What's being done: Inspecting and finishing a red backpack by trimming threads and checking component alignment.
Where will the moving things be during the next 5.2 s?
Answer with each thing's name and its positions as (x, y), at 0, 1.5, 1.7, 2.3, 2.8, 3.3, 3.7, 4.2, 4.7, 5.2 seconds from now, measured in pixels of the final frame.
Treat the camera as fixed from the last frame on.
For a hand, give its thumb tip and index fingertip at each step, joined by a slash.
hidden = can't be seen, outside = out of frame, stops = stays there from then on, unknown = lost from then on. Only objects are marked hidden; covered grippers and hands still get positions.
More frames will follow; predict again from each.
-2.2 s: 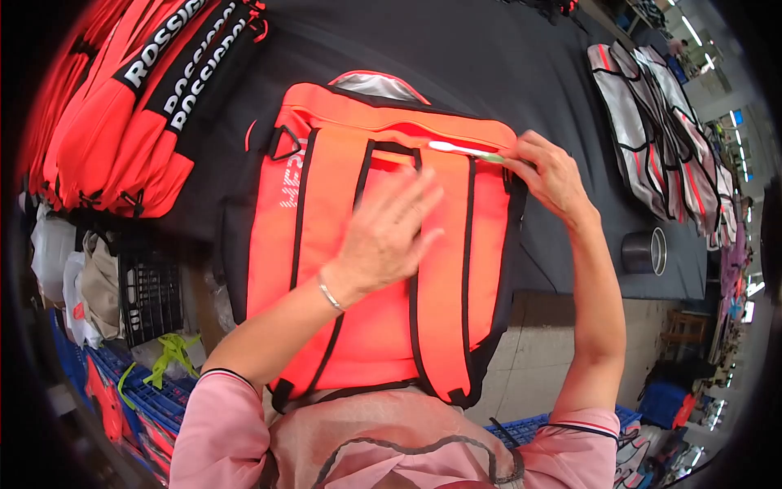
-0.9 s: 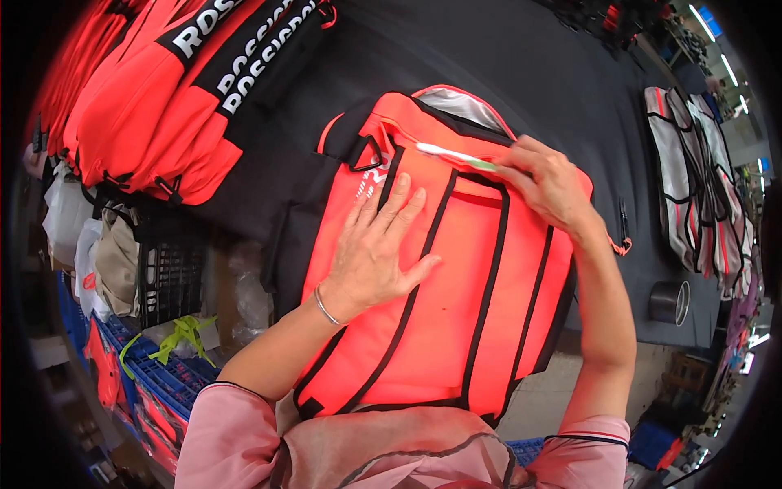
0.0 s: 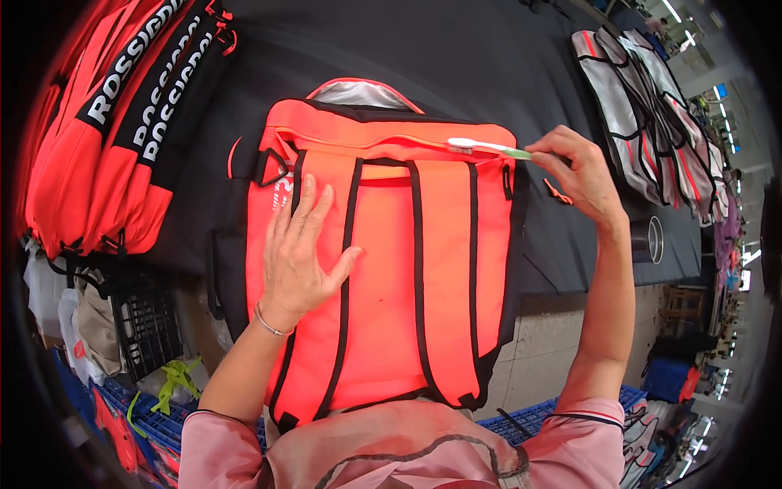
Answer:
red backpack with black trim: (381, 257) (333, 310) (330, 299) (339, 310) (335, 319) (344, 307) (389, 246) (386, 245) (347, 293) (302, 291)
green and white toothbrush: (495, 148) (238, 227) (266, 210) (306, 193) (292, 201) (284, 186) (579, 168) (586, 195) (577, 204) (558, 221)
thread snips with orange ribbon: (560, 192) (560, 192) (560, 192) (560, 192) (560, 192) (560, 192) (560, 192) (560, 192) (556, 166) (271, 345)
left hand: (354, 251)/(328, 189) (300, 343)/(280, 330) (304, 346)/(279, 338) (304, 348)/(285, 341) (307, 358)/(285, 340) (294, 343)/(276, 333) (261, 336)/(251, 319) (254, 336)/(244, 322) (282, 341)/(267, 338) (286, 353)/(270, 349)
right hand: (540, 156)/(537, 150) (244, 267)/(289, 261) (271, 269)/(300, 271) (289, 268)/(289, 268) (279, 268)/(285, 270) (278, 252)/(292, 246) (582, 206)/(581, 191) (571, 169)/(573, 162) (542, 167)/(538, 146) (278, 352)/(238, 338)

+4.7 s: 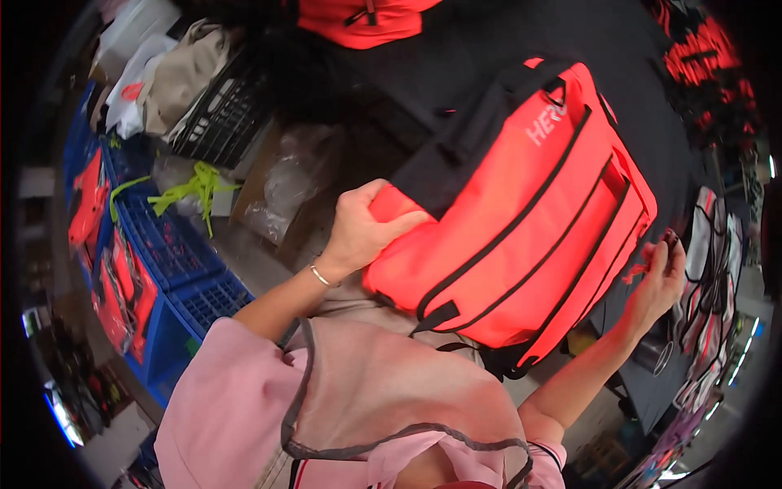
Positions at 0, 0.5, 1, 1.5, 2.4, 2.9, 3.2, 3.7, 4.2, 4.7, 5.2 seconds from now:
red backpack with black trim: (519, 220) (539, 192) (513, 251) (500, 268) (503, 248) (515, 228) (508, 214) (506, 214) (510, 219) (507, 214) (511, 224)
thread snips with orange ribbon: (666, 248) (437, 208) (414, 203) (415, 196) (431, 187) (509, 115) (562, 109) (551, 145) (561, 154) (553, 127) (552, 162)
left hand: (422, 216)/(401, 204) (429, 227)/(408, 215) (431, 232)/(411, 215) (432, 233)/(412, 218) (433, 233)/(419, 218) (418, 222)/(395, 207) (455, 107)/(445, 103) (466, 151)/(461, 134) (457, 168)/(468, 148) (491, 98)/(462, 125) (493, 156)/(482, 151)
right hand: (658, 243)/(661, 230) (447, 218)/(442, 178) (442, 210)/(424, 176) (445, 214)/(429, 189) (448, 195)/(443, 167) (506, 134)/(516, 114) (547, 105)/(555, 95) (532, 120)/(532, 148) (541, 124)/(535, 149) (531, 100)/(548, 140) (530, 125)/(544, 169)

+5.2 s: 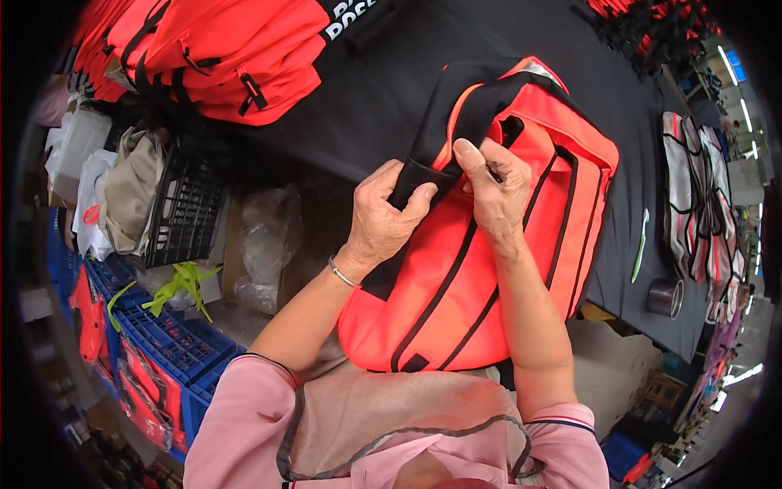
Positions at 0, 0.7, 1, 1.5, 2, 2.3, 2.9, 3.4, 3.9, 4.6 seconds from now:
red backpack with black trim: (477, 238) (462, 227) (460, 224) (460, 228) (473, 230) (483, 232) (692, 263) (602, 244) (462, 191) (588, 189)
thread snips with orange ribbon: (492, 172) (452, 177) (459, 170) (472, 161) (647, 246) (597, 249) (670, 286) (740, 333) (584, 264) (732, 254)
left hand: (431, 185)/(420, 184) (367, 176)/(360, 148) (351, 167)/(358, 149) (359, 163)/(370, 147) (330, 182)/(321, 150) (397, 157)/(351, 115) unknown
right hand: (458, 142)/(487, 181) (433, 171)/(434, 172) (438, 166)/(438, 174) (449, 157)/(448, 171) (632, 224)/(621, 230) (590, 235)/(586, 252) (764, 281)/(754, 281) (743, 287)/(725, 312) (574, 252)/(570, 260) (721, 217)/(715, 237)

